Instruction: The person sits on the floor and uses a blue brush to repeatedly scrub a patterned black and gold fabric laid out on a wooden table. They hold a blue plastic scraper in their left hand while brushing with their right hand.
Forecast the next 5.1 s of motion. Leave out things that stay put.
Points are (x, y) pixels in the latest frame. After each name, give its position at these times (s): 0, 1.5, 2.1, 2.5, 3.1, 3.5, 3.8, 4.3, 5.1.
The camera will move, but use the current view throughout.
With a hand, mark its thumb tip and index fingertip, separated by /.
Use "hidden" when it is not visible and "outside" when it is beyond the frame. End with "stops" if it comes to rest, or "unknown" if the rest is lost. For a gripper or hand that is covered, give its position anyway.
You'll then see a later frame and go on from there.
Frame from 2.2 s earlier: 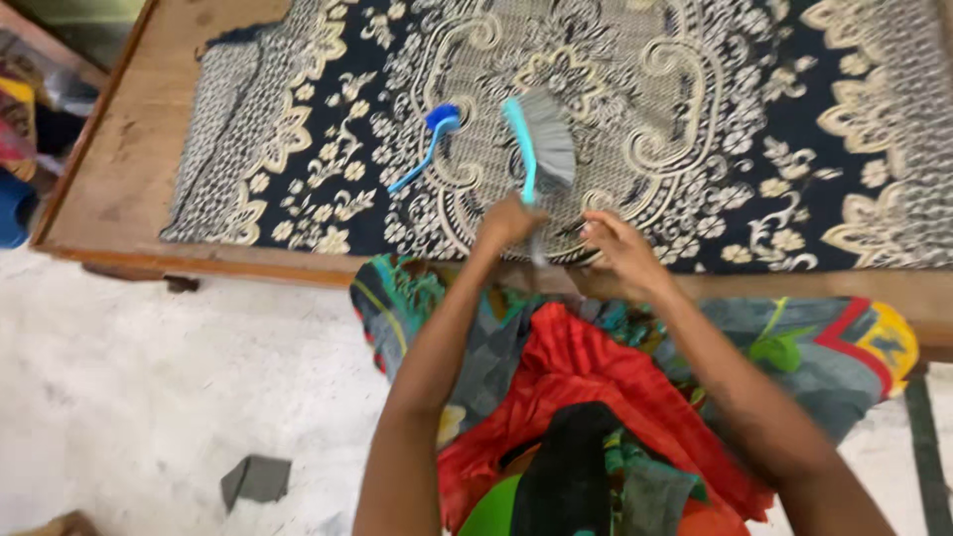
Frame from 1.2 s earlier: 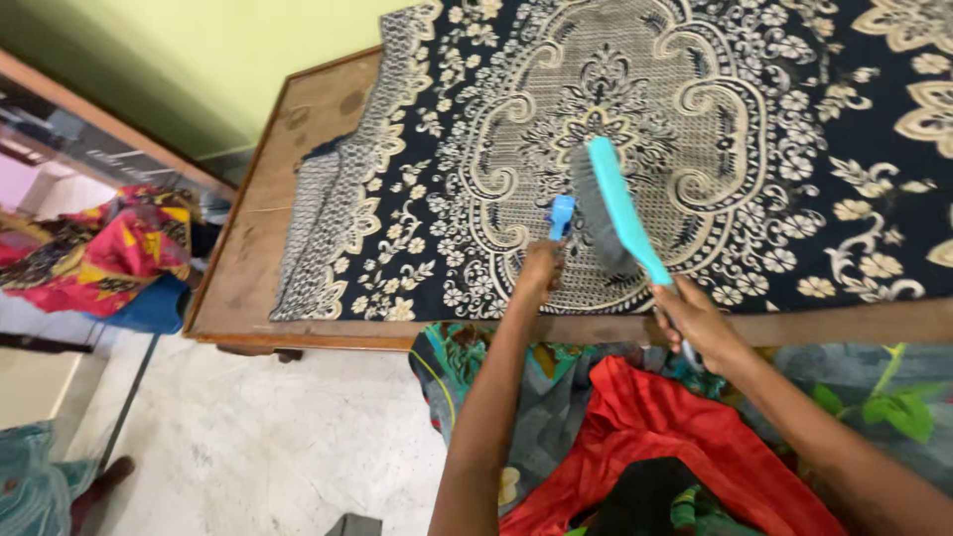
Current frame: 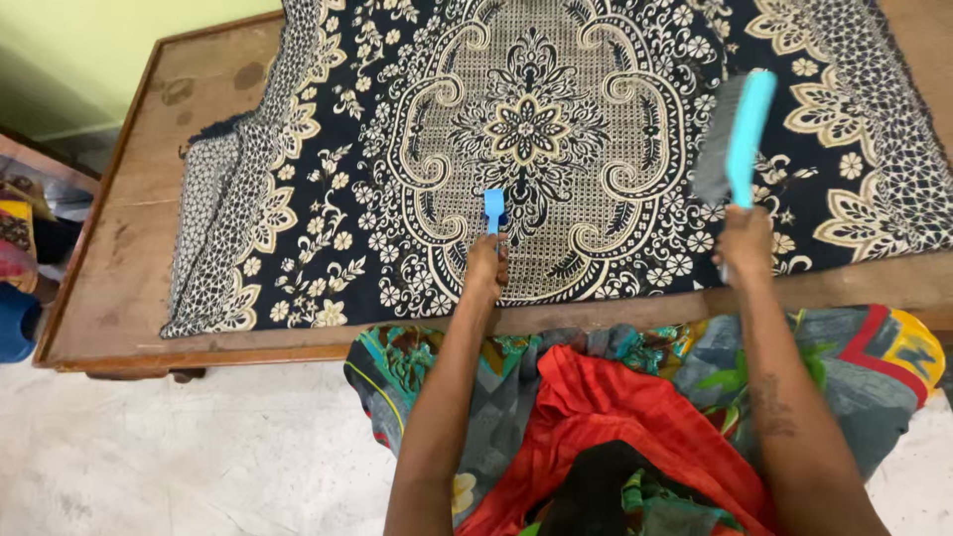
turquoise hand brush with grey bristles: (740, 158) (753, 153) (607, 193) (709, 147) (751, 158) (551, 233) (695, 175) (538, 228) (545, 229)
right hand: (724, 212)/(726, 217) (735, 191)/(738, 194) (636, 254)/(633, 239) (685, 224)/(697, 203) (723, 210)/(733, 196) (606, 284)/(603, 252) (706, 225)/(705, 224) (584, 283)/(582, 262) (592, 289)/(589, 270)

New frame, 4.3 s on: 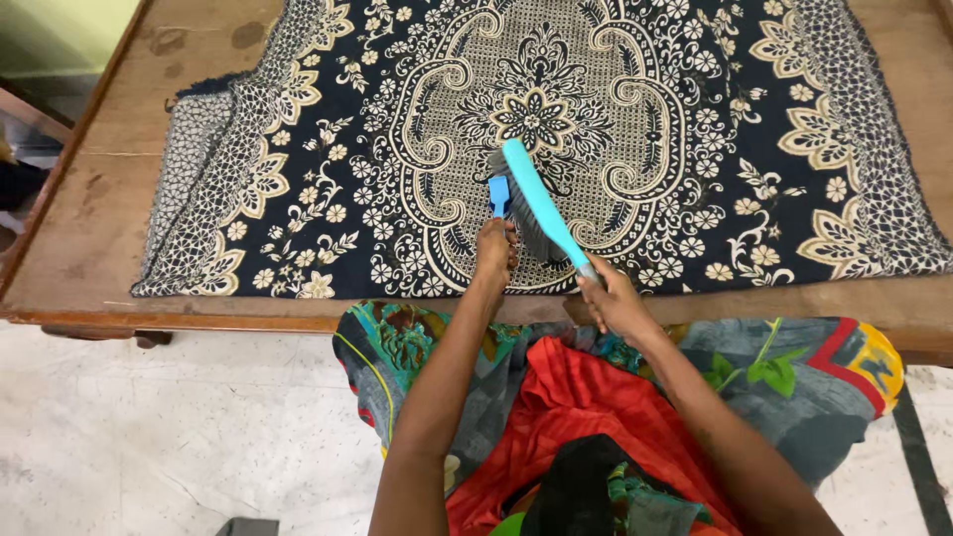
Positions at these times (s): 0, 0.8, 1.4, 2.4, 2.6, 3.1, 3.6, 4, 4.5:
turquoise hand brush with grey bristles: (545, 217) (551, 220) (622, 182) (585, 205) (742, 184) (560, 214) (765, 175) (594, 203) (644, 178)
right hand: (585, 276)/(584, 255) (592, 283)/(591, 264) (627, 265)/(632, 245) (608, 270)/(612, 245) (716, 236)/(728, 223) (593, 281)/(594, 246) (716, 241)/(755, 216) (617, 268)/(621, 242) (634, 259)/(656, 224)

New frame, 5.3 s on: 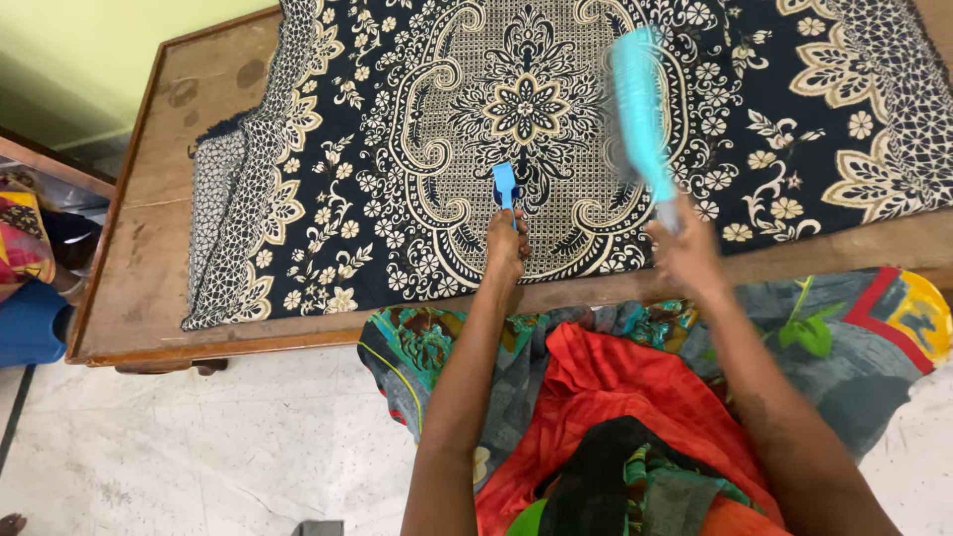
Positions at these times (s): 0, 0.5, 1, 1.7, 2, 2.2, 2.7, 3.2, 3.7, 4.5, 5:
turquoise hand brush with grey bristles: (643, 140) (758, 136) (546, 208) (597, 158) (613, 175) (737, 141) (558, 203) (764, 108) (652, 161) (614, 178) (578, 190)
right hand: (647, 226)/(663, 192) (740, 196)/(750, 180) (593, 270)/(594, 228) (629, 236)/(638, 204) (642, 228)/(638, 221) (716, 197)/(722, 182) (600, 268)/(601, 230) (716, 197)/(751, 165) (676, 218)/(671, 211) (651, 237)/(650, 226) (613, 260)/(622, 252)

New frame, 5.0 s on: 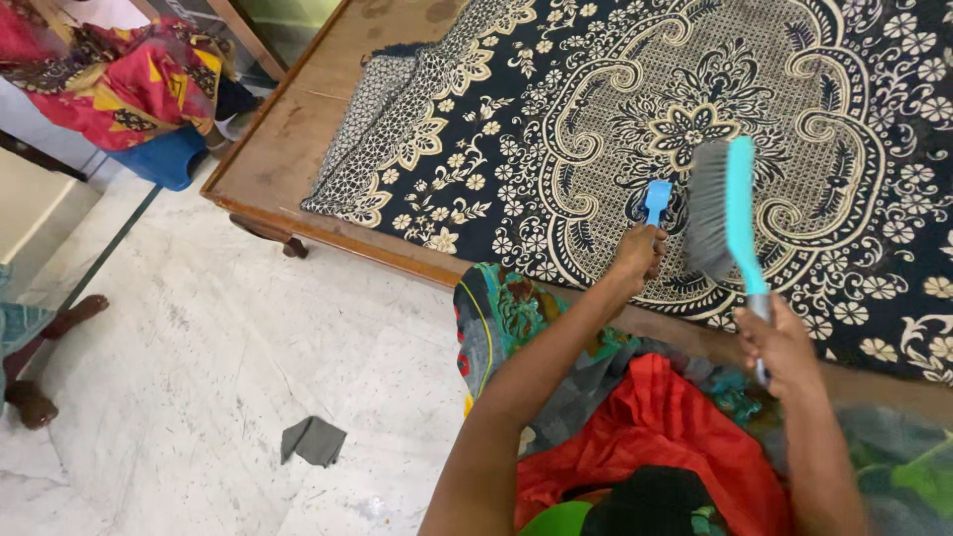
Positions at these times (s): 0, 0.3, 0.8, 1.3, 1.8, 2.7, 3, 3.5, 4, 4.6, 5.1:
turquoise hand brush with grey bristles: (736, 229) (860, 239) (723, 227) (932, 256) (721, 235) (768, 236) (949, 258) (746, 234) (767, 219) outside (738, 238)
right hand: (739, 312)/(752, 309) (833, 303)/(844, 301) (732, 310)/(741, 305) (874, 300)/(887, 312) (731, 307)/(736, 302) (766, 303)/(772, 300) (873, 303)/(897, 311) (752, 301)/(760, 296) (749, 300)/(760, 289) (891, 304)/(910, 313) (739, 309)/(747, 298)

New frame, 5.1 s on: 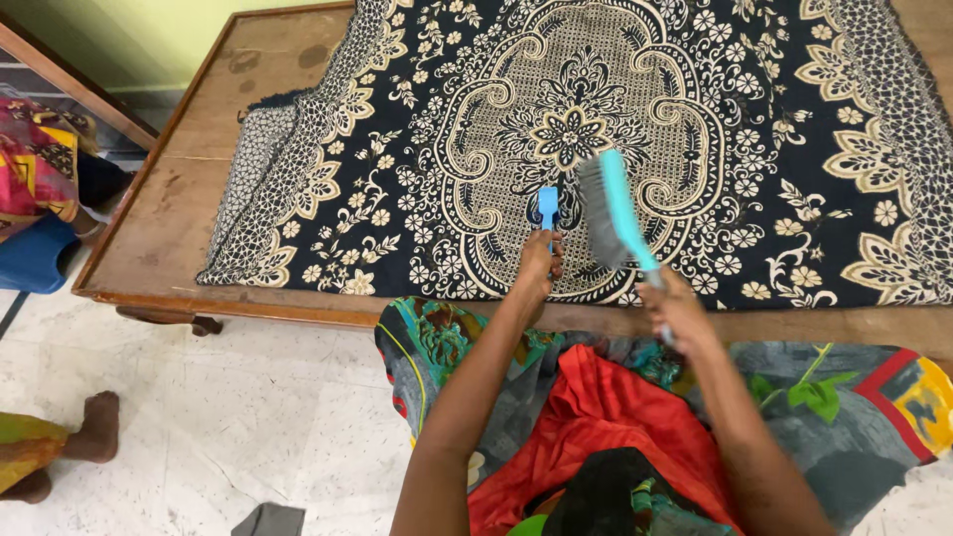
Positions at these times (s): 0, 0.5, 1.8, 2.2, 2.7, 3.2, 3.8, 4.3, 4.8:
turquoise hand brush with grey bristles: (621, 226) (658, 201) (744, 208) (637, 199) (783, 211) (622, 224) (647, 219) stops
small blue scrub brush: (548, 219) (553, 216) (551, 218) (552, 217) (555, 216) (594, 240) (613, 239) stops
left hand: (547, 233)/(557, 238) (552, 230)/(563, 236) (549, 232)/(558, 237) (550, 231)/(561, 235) (553, 230)/(562, 236) (611, 265)/(610, 269) (610, 410)/(613, 416) (559, 463)/(563, 467) (542, 474)/(544, 479)
right hand: (638, 289)/(642, 277) (658, 276)/(670, 271) (723, 263)/(728, 258) (638, 281)/(645, 260) (742, 256)/(749, 255) (608, 291)/(621, 282) (623, 288)/(636, 281) stops

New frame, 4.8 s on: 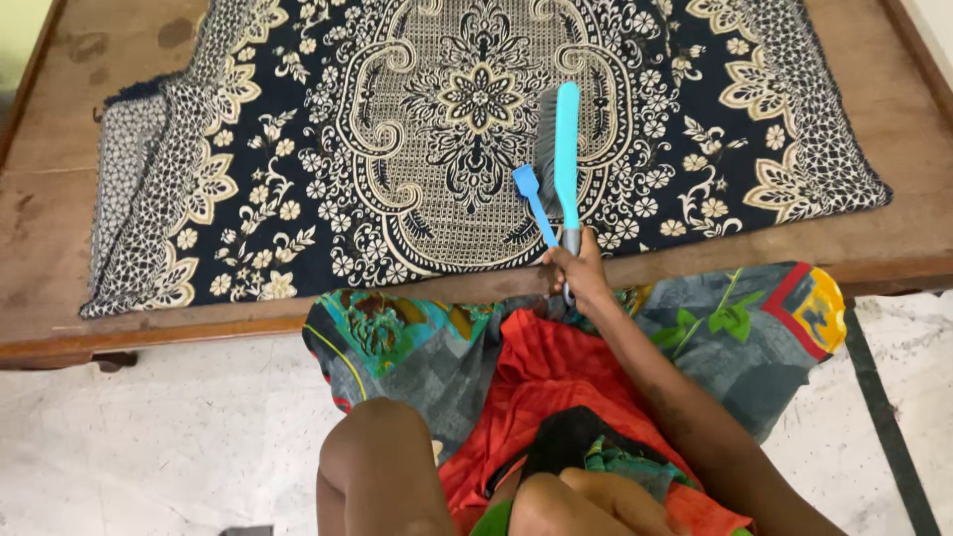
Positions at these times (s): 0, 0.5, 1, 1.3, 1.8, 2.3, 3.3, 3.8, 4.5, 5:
turquoise hand brush with grey bristles: (564, 176) (562, 176) (552, 177) (515, 186) (649, 159) (500, 200) (575, 171) (586, 142) (715, 140) (662, 208)
small blue scrub brush: (535, 201) (532, 201) (523, 200) (495, 215) (477, 212) (463, 206) (467, 200) (473, 196) (478, 197) (470, 196)
left hand: (484, 462)/(489, 464) (516, 396)/(519, 405) (547, 236)/(554, 262) (519, 229)/(527, 234) (478, 231)/(487, 226) (464, 228)/(477, 220) (465, 224)/(478, 216) (471, 222)/(483, 215) (473, 223)/(485, 216) (465, 221)/(478, 215)
right hand: (551, 248)/(563, 236) (550, 249)/(560, 235) (541, 249)/(553, 240) (529, 255)/(532, 250) (641, 208)/(639, 211) (538, 260)/(542, 257) (595, 224)/(596, 220) (590, 226)/(598, 213) (680, 212)/(694, 199) (674, 280)/(678, 268)

